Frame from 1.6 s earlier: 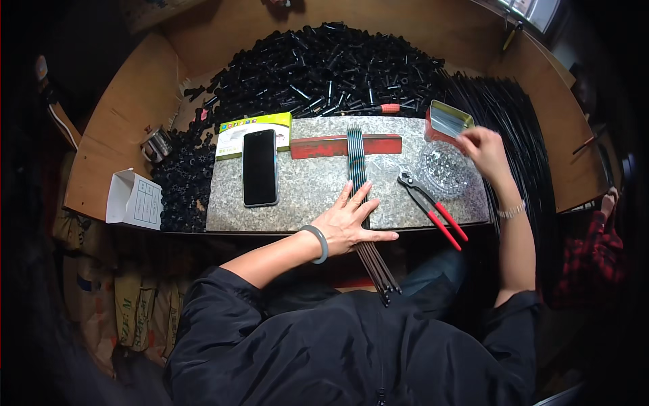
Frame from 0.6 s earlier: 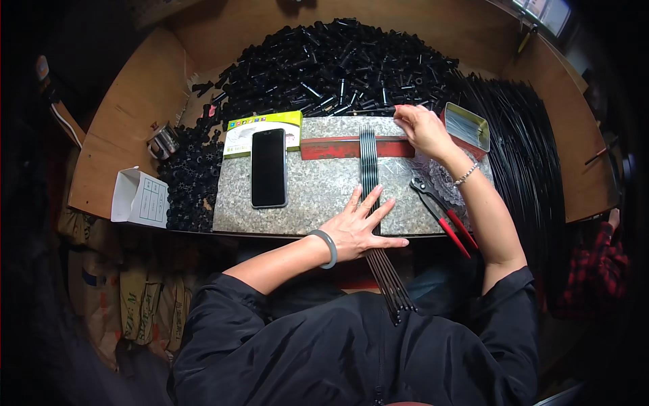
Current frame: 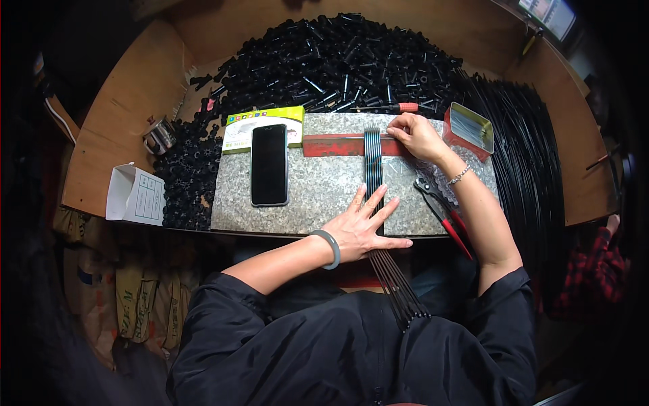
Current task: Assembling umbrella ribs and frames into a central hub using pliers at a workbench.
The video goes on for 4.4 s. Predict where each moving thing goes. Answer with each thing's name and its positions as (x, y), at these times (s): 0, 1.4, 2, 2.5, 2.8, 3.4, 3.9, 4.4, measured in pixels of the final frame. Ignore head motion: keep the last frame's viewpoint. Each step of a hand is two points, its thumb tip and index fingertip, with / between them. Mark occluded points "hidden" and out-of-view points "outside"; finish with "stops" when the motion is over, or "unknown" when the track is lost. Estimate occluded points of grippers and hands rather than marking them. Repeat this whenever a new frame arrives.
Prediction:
bundle of black umbrella ribs: (376, 221) hidden (375, 214) (375, 204) (372, 201) (373, 207) (374, 212) (374, 213)
right hand: (391, 130)/(392, 129) (387, 131)/(388, 127) (390, 130)/(379, 122) (461, 133)/(461, 128) (460, 129)/(462, 128) (390, 127)/(391, 128) (383, 125)/(384, 129) (381, 125)/(383, 129)

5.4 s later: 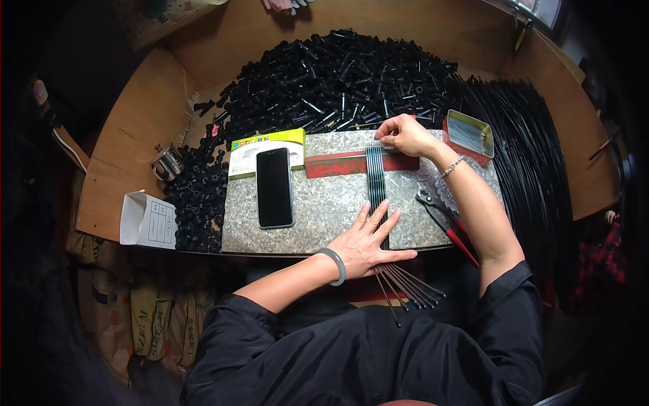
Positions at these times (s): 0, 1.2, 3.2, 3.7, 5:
bundle of black umbrella ribs: (380, 229) (376, 203) (388, 241) (384, 244) (386, 226)
thin silver wire: hidden hidden (446, 283) (424, 293) (386, 268)
left hand: (382, 263)/(418, 252) (390, 279)/(416, 238) (418, 286)/(430, 274) (416, 295)/(429, 279) (385, 291)/(414, 258)
right hand: (383, 141)/(378, 139) (484, 140)/(484, 138) (462, 287)/(470, 287) (442, 296)/(446, 289) (418, 319)/(458, 250)

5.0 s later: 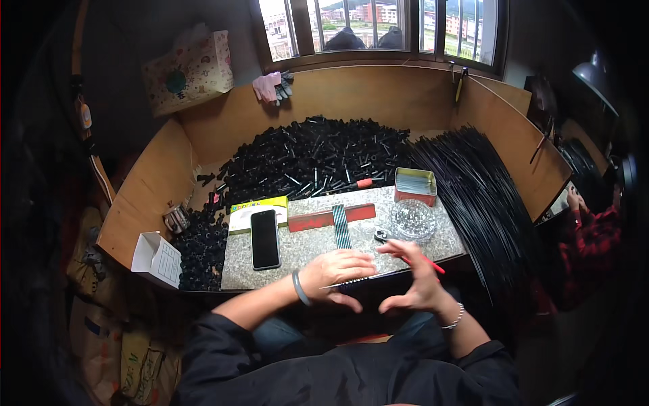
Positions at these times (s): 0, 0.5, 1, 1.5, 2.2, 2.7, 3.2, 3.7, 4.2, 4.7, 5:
bundle of black umbrella ribs: (345, 249) (353, 256) (394, 303) (366, 257) (380, 340) (376, 336) (371, 328) (383, 327) stops
thin silver wire: (350, 281) (367, 288) hidden hidden hidden hidden (377, 276) (382, 280) hidden hidden hidden
left hand: (353, 301)/(370, 269) (353, 272)/(357, 236) (356, 299)/(352, 301) (393, 306)/(408, 281) (354, 315)/(402, 271) (358, 272)/(352, 247) (360, 279)/(361, 280) (304, 193)/(297, 191) (295, 170)/(285, 175) (327, 175)/(322, 173) (319, 176)/(318, 175)
right hand: (378, 309)/(392, 245) (380, 282)/(382, 284) (454, 316)/(433, 303) (359, 293)/(356, 286) (373, 289)/(357, 295) (372, 286)/(358, 296) (370, 290)/(361, 290) (379, 295)/(376, 299) (385, 289)/(381, 293) (383, 288)/(380, 294) (380, 293)/(377, 299)

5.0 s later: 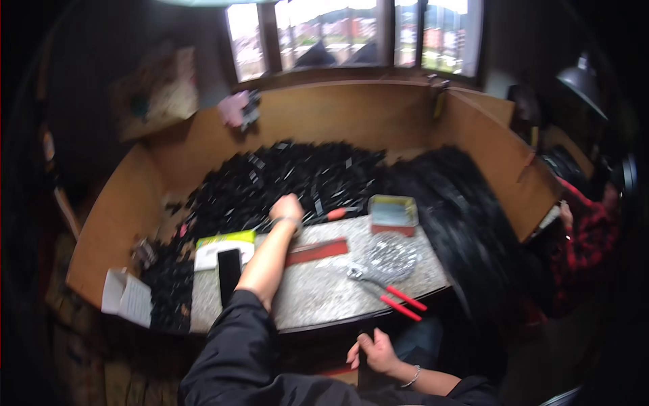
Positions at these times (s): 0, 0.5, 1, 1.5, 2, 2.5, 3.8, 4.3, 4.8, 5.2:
bundle of black umbrella ribs: (366, 365) (366, 374) (361, 378) (357, 383) (354, 385) hidden (353, 384) stops
thin silver wire: hidden (361, 314) (363, 322) (361, 327) (358, 328) hidden (357, 329) (358, 328) (353, 327) (349, 327)
thin silver wire: hidden (363, 319) (364, 328) (363, 333) (359, 332) (355, 333) (357, 334) (359, 333) (355, 332) (352, 331)
small black plastic notch hub: hidden hidden (316, 286) (311, 317) (331, 323) (335, 322) (339, 329) (339, 327) (335, 329) (332, 330)
long black plastic runner hub: hidden hidden (305, 294) (295, 316) (311, 319) (312, 317) (303, 335) (310, 338) (306, 335) (304, 336)
left hand: (294, 206)/(293, 205) (308, 208)/(297, 205) (317, 297)/(313, 289) (314, 318)/(323, 317) (331, 325)/(338, 325) (333, 322)/(344, 315) (325, 337)/(341, 326) (342, 339)/(342, 325) (338, 339)/(339, 327) (335, 340)/(336, 328)
right hand: (360, 336)/(357, 341) (359, 336)/(356, 339) (359, 345)/(357, 348) (357, 351)/(353, 352) (352, 351)/(348, 352) unknown

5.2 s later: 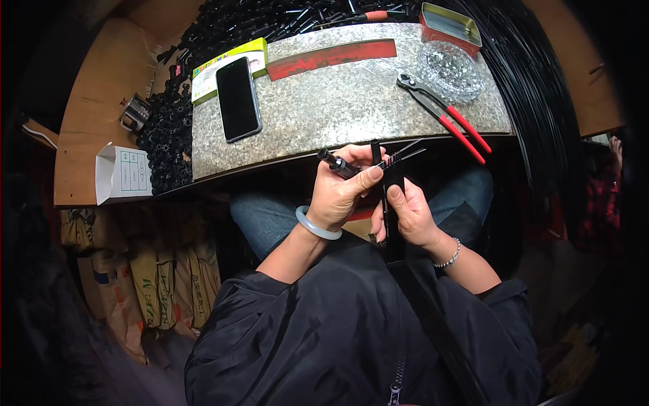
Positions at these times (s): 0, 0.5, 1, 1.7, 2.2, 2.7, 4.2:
thin silver wire: (400, 152) (396, 161) (392, 161) (395, 156) (396, 152) (395, 156) (391, 171)
long black plastic runner hub: (336, 162) (338, 166) (341, 159) (355, 97) (382, 120) (379, 124) (393, 138)
left hand: (380, 169)/(380, 152) (378, 179)/(378, 172) (378, 173)/(377, 169) (357, 99)/(389, 107) (380, 119)/(394, 115) (386, 134)/(391, 118) (393, 180)/(400, 147)
right hand: (395, 186)/(376, 191) (404, 185)/(374, 200) (406, 176)/(366, 211) (404, 174)/(386, 217) (405, 172)/(385, 212) (404, 175)/(384, 216) (414, 179)/(391, 219)

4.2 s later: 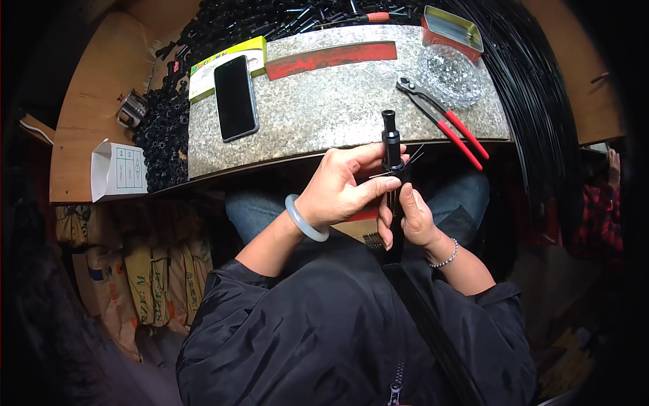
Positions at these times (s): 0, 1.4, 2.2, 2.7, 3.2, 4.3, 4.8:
bundle of black umbrella ribs: (394, 249) (390, 168) (367, 181) (362, 174) (362, 175) (365, 178) (356, 180)
thin silver wire: (388, 173) hidden (376, 134) (366, 131) (363, 126) (368, 128) (368, 133)
thin silver wire: (411, 162) (441, 123) hidden hidden hidden hidden hidden
long black plastic runner hub: (391, 140) (410, 68) (377, 100) (363, 99) (362, 94) (359, 95) (349, 98)
left hand: (390, 182)/(398, 149) (410, 188)/(393, 109) (376, 138)/(373, 119) (367, 142)/(366, 119) (363, 135)/(362, 113) (372, 135)/(361, 107) (359, 141)/(360, 111)
right hand: (411, 182)/(387, 221) (404, 145)/(376, 165) (381, 154)/(376, 151) (371, 148)/(363, 147) (369, 139)/(364, 145) (372, 151)/(375, 146) (370, 152)/(366, 139)

